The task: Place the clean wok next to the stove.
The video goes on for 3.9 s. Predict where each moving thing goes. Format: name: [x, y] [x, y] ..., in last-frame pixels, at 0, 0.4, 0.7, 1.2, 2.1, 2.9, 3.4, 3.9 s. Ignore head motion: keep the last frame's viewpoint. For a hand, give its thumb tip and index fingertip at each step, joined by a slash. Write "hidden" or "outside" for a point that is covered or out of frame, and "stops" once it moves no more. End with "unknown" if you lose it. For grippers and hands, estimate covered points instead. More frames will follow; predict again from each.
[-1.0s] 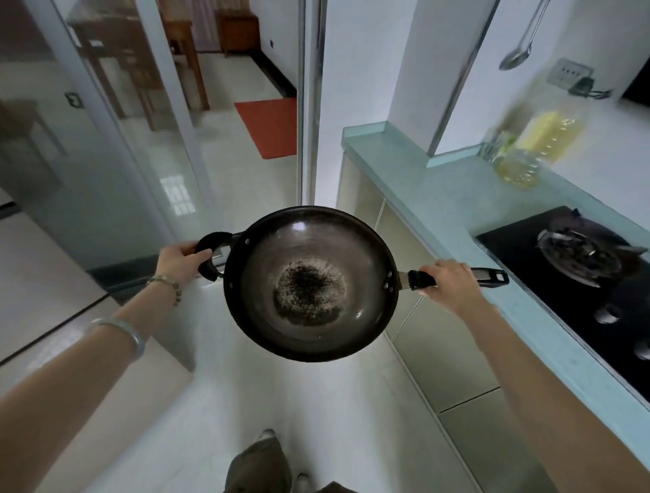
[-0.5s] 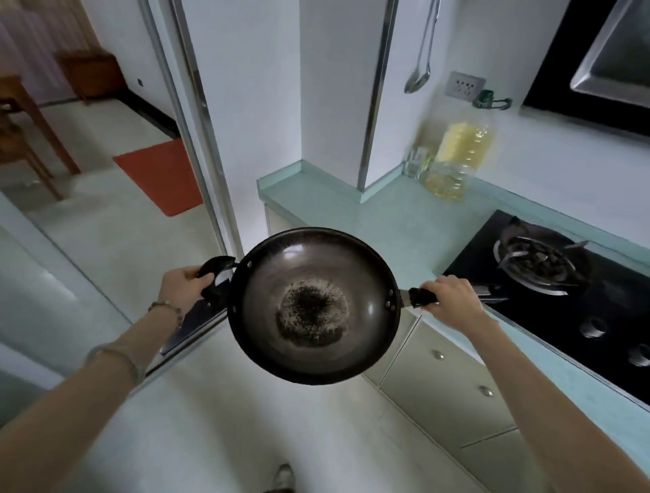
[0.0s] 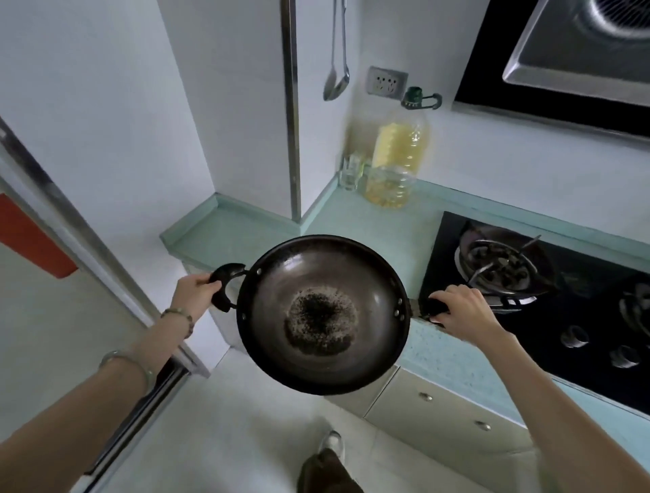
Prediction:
black wok with long handle: [323, 314] [361, 266] [374, 259] [375, 252] [372, 243] [372, 236] [369, 235] [356, 225]
left hand: [216, 289]/[223, 286] [282, 230]/[287, 234] [309, 214]/[315, 214] [323, 202]/[327, 203] [336, 218]/[324, 199] [358, 263]/[340, 245] [334, 257]/[322, 239] [312, 235]/[310, 221]
right hand: [432, 315]/[429, 298] [453, 288]/[454, 272] [458, 294]/[464, 279] [450, 295]/[461, 282] [438, 282]/[447, 274] [447, 283]/[449, 273] [423, 300]/[425, 298] [355, 299]/[364, 300]

